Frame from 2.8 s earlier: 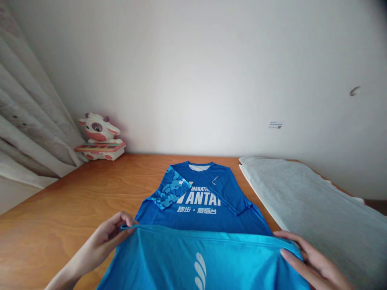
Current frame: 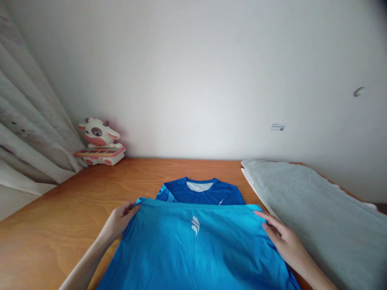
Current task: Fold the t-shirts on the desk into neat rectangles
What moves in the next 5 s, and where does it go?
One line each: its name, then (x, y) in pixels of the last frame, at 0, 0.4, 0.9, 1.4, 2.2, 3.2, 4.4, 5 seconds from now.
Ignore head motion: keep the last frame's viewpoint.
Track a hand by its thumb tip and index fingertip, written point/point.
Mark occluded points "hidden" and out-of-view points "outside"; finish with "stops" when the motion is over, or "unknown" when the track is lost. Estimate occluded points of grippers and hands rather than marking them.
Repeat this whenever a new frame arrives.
blue marathon t-shirt: (196, 242) (197, 234) (198, 226) (199, 228) (199, 227) (197, 225) (255, 230) (330, 218)
left hand: (142, 203)/(141, 206) (152, 184)/(151, 187) (156, 174)/(155, 176) (182, 182)/(183, 177) (170, 188)/(168, 180) (165, 184)/(163, 186) (228, 161)/(229, 161) (306, 219)/(313, 210)
right hand: (260, 220)/(254, 212) (249, 196)/(245, 189) (245, 184)/(241, 178) (213, 184)/(214, 176) (226, 188)/(231, 180) (231, 190)/(234, 188) (353, 256)/(340, 237) (369, 243)/(374, 237)

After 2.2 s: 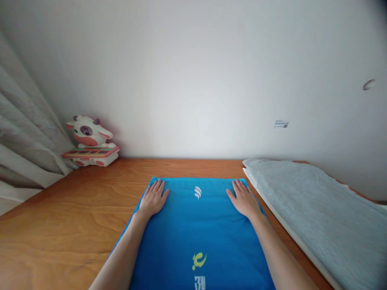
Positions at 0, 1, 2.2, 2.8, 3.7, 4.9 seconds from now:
blue marathon t-shirt: (200, 234) (198, 232) (265, 243) (349, 225) stops
left hand: (168, 191)/(165, 182) (162, 188)/(160, 189) (231, 162)/(231, 162) (321, 228)/(328, 216) (178, 203)/(181, 195) (179, 206)/(179, 197)
right hand: (228, 191)/(233, 182) (234, 193)/(236, 190) outside/(376, 258) outside (223, 201)/(222, 191) (222, 207)/(219, 201)

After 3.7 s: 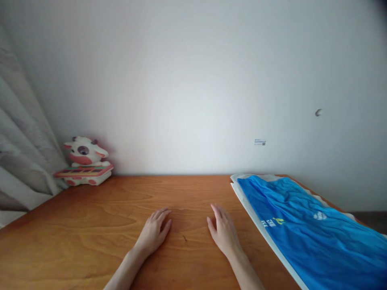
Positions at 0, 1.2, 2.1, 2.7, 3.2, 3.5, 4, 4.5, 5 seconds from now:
blue marathon t-shirt: (314, 230) (314, 230) (304, 225) (190, 233) (124, 230) (104, 233) (88, 235) (75, 237) (75, 237)
left hand: (169, 221)/(172, 213) (169, 224)/(170, 215) (169, 224)/(171, 215) (182, 253)/(179, 230) (76, 218)/(66, 216) (140, 216)/(140, 210) (141, 219)/(144, 213) (173, 233)/(176, 222) (171, 234)/(174, 221)
right hand: (211, 217)/(211, 206) (210, 223)/(209, 217) (274, 212)/(271, 210) (200, 232)/(198, 220) (212, 223)/(213, 216) (210, 225)/(209, 222) (206, 229)/(204, 228) (205, 233)/(202, 230) (255, 208)/(259, 210)

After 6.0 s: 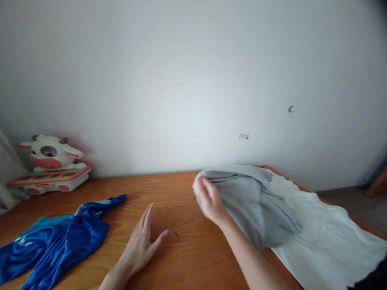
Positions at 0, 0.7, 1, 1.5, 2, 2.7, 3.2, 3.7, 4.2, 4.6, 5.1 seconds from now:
grey t-shirt: (251, 203) (149, 248) (118, 214) (97, 216) (25, 217) stops
white t-shirt: (327, 238) (327, 238) (327, 238) (327, 238) (327, 238) (298, 224) (298, 225) (197, 214) (195, 215) (93, 230) (62, 244)
left hand: (161, 229)/(156, 209) (160, 228)/(166, 221) (108, 209)/(113, 183) (139, 231)/(143, 222) (139, 227)/(142, 217) (182, 226)/(186, 217) (182, 226)/(185, 216) (189, 238)/(182, 205) (175, 225)/(179, 217) (99, 208)/(95, 196) (172, 223)/(173, 212)
right hand: (203, 184)/(203, 193) (186, 222)/(186, 227) (187, 215)/(192, 224) (183, 222)/(189, 231) (185, 224)/(188, 229) (236, 198)/(237, 193) (248, 194)/(247, 196) (186, 223)/(184, 226) (214, 199)/(214, 199) (208, 203)/(209, 204) (203, 207)/(203, 208)

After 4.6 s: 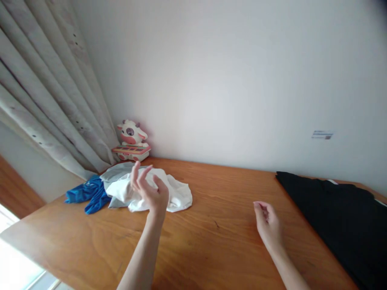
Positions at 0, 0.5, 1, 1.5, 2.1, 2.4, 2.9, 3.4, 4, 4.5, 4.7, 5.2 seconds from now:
white t-shirt: (154, 192) (137, 194) stops
black t-shirt: (342, 226) (342, 226) outside outside (245, 219) (226, 198) (140, 172) (145, 178) stops
black t-shirt with white stripe: outside outside outside outside outside outside outside outside outside outside (332, 237) (256, 228)
left hand: (160, 177)/(158, 167) (211, 209)/(212, 200) (210, 207)/(211, 199) (222, 215)/(217, 190) (216, 232)/(231, 217) (193, 198)/(204, 184) (178, 167)/(175, 155) (216, 213)/(219, 205) (217, 213)/(219, 205) (218, 213)/(218, 201) (225, 226)/(215, 189) (212, 221)/(222, 212)
right hand: (255, 203)/(255, 204) (248, 206)/(246, 207) (342, 232)/(338, 234) (297, 202)/(289, 205) (269, 204)/(263, 209) (279, 207)/(275, 213) (268, 207)/(265, 216) (271, 205)/(268, 206) (349, 233)/(348, 235) (335, 208)/(333, 212) (271, 208)/(266, 213) (284, 205)/(281, 210)

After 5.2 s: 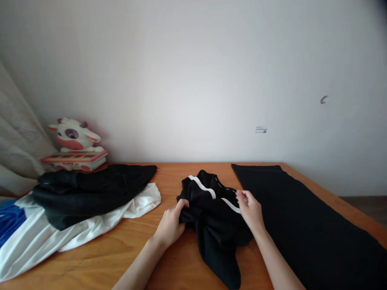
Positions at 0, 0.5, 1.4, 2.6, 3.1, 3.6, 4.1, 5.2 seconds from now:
black t-shirt with white stripe: (215, 217) (119, 171) (85, 190) stops
black t-shirt: (308, 226) (308, 226) (308, 226) (225, 235) (190, 236) (60, 143) (77, 195) (74, 151)
left hand: (180, 221)/(189, 210) (113, 165)/(102, 158) (100, 226)/(118, 211) (178, 224)/(175, 192) (170, 208)/(173, 193) (103, 159)/(109, 141) (127, 184)/(137, 179) (49, 116)/(44, 120)
right hand: (238, 191)/(237, 195) (233, 195)/(233, 198) (226, 197)/(227, 204) (234, 206)/(232, 204) (220, 206)/(221, 205) (217, 209)/(218, 210) stops

